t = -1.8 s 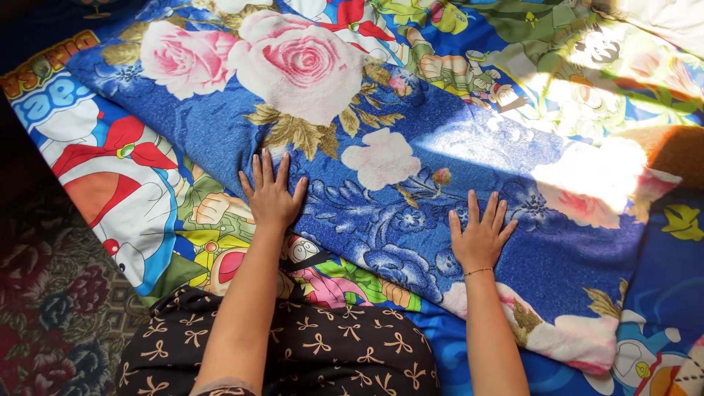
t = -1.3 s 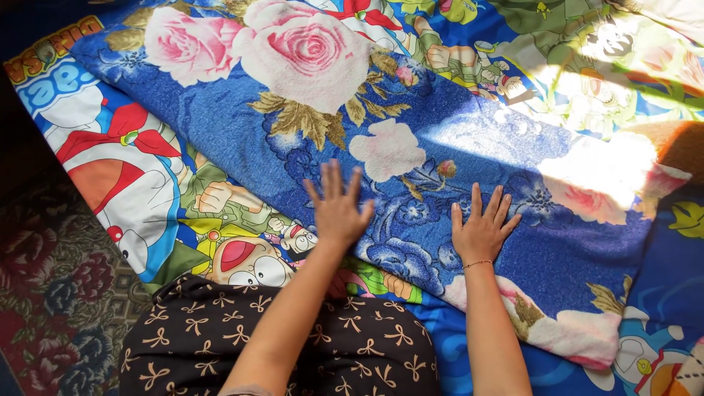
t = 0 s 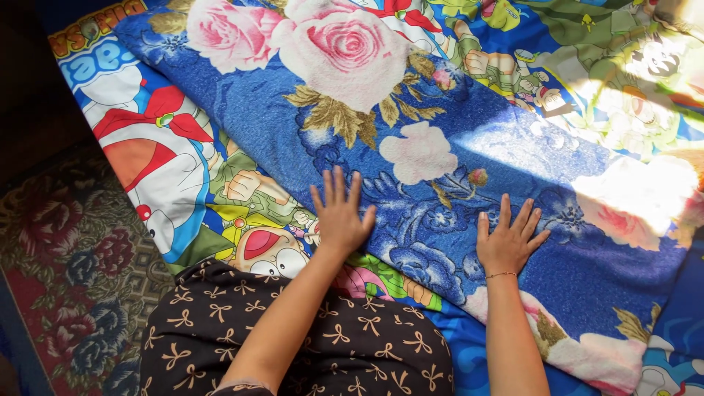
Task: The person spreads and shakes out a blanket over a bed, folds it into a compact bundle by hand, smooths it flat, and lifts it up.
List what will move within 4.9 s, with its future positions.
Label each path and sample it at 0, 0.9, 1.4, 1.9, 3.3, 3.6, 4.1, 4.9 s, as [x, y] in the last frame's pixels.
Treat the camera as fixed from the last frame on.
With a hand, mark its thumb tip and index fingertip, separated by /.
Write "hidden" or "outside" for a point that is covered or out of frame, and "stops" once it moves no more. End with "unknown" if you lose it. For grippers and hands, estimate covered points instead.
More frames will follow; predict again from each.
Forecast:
left hand: [373, 207]/[356, 174] [344, 168]/[328, 141] [436, 163]/[437, 134] [363, 133]/[347, 105] [383, 173]/[370, 139] [380, 169]/[368, 135] [396, 198]/[385, 166] [557, 282]/[572, 257]
right hand: [483, 216]/[507, 195] [478, 208]/[505, 188] [448, 204]/[464, 177] [452, 203]/[467, 176] [437, 74]/[458, 54] [436, 105]/[460, 83] [522, 282]/[553, 267] [549, 309]/[581, 303]

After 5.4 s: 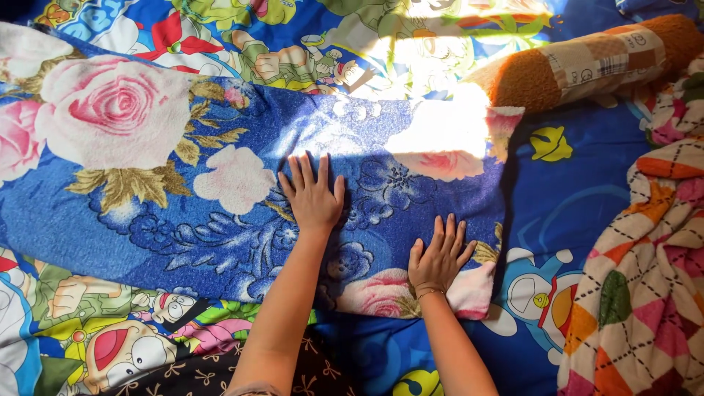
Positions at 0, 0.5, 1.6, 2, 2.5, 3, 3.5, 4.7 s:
left hand: [342, 178]/[325, 154] [404, 219]/[403, 186] [376, 231]/[368, 198] [367, 267]/[372, 234] [278, 232]/[252, 211] [394, 254]/[388, 212] [382, 169]/[371, 137] [170, 256]/[135, 245]
right hand: [421, 241]/[440, 217] [422, 238]/[442, 215] [423, 236]/[442, 213] [425, 236]/[444, 213] [430, 237]/[447, 215] [424, 230]/[442, 207] [419, 230]/[439, 205] [438, 219]/[453, 200]

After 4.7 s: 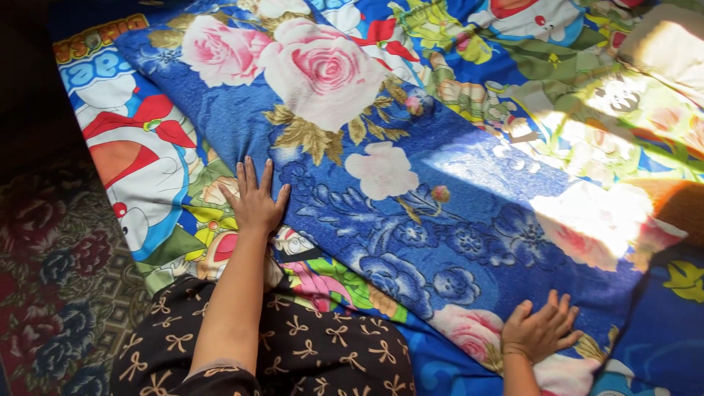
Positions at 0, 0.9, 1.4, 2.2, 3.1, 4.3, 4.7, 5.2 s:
blue fleece blanket with pink roses: [374, 185] [374, 185] [374, 185] [374, 185] [374, 185] [374, 185] [385, 156] [378, 143]
left hand: [288, 186]/[269, 160] [328, 188]/[320, 158] [321, 166]/[307, 137] [321, 161]/[308, 134] [319, 165]/[307, 137] [282, 179]/[261, 156] [242, 134]/[199, 121] [158, 52]/[180, 49]
right hand: [529, 302]/[553, 294] [340, 173]/[343, 148] [385, 102]/[391, 86] [307, 127]/[303, 101] [382, 157]/[394, 125] [422, 215]/[439, 191] [402, 164]/[415, 137] [397, 146]/[411, 121]

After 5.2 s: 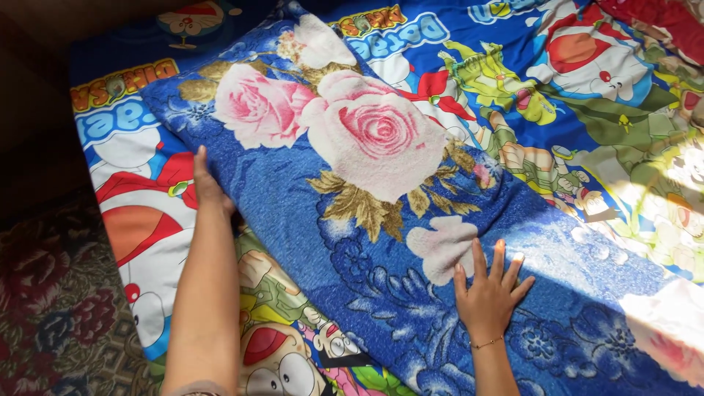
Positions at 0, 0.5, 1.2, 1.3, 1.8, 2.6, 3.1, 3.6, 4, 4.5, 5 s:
blue fleece blanket with pink roses: [424, 242] [451, 252] [519, 308] [515, 312] [508, 309] [543, 345] [545, 362] [452, 323] [321, 329] [314, 323] [305, 320]
left hand: [202, 150]/[223, 142] [319, 105]/[311, 76] outside outside [477, 392]/[515, 366] outside [437, 318]/[405, 288] [321, 299]/[308, 288] [161, 355]/[146, 349] [282, 339]/[262, 315] [277, 345]/[258, 320]
right hand: [458, 268]/[476, 242] [464, 279]/[485, 255] outside outside [615, 359]/[616, 350] outside outside/[599, 386] [457, 342]/[478, 308] [310, 356]/[325, 313] [344, 320]/[354, 294] [446, 251]/[445, 240]

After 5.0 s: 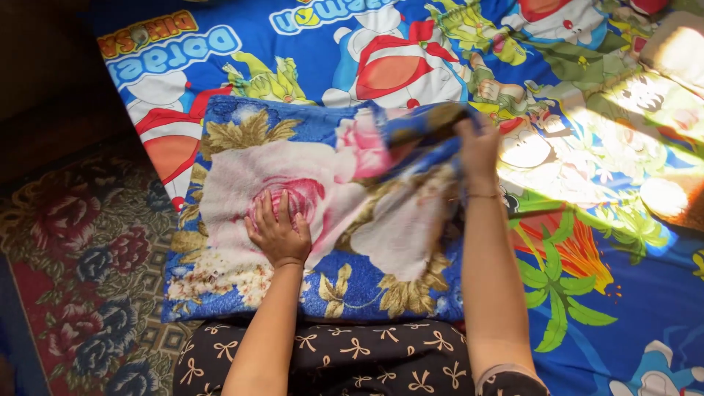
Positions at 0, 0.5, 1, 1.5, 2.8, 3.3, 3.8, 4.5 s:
blue fleece blanket with pink roses: [319, 211] [327, 209] [338, 218] [329, 222] [327, 216] [327, 215] [323, 215] [328, 207]
right hand: [453, 130]/[452, 124] [464, 220]/[478, 225] [519, 278]/[519, 270] [465, 212]/[472, 202] [467, 106]/[478, 115] [477, 130]/[480, 139] [351, 198]/[365, 161] [387, 187]/[414, 165]

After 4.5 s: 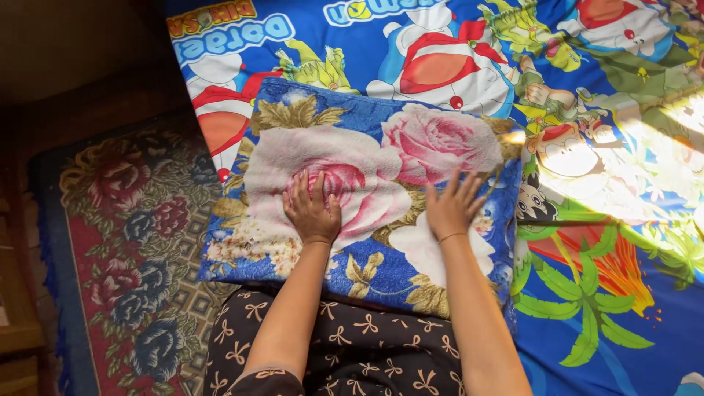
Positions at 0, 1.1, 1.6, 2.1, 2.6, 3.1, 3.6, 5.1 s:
blue fleece blanket with pink roses: [368, 200] [362, 210] [363, 208] [366, 209] [358, 206] stops
left hand: [333, 197]/[320, 173] [366, 153]/[360, 128] [277, 190]/[266, 167] [372, 248]/[358, 218] [357, 238]/[346, 207] [288, 199]/[264, 176] [338, 218]/[310, 187] [318, 192]/[301, 168]
right hand: [428, 186]/[458, 167] [404, 194]/[413, 166] [402, 197]/[411, 169] [401, 200]/[413, 176] [410, 199]/[434, 177] [413, 198]/[436, 177] [414, 197]/[437, 175] [406, 186]/[427, 158]

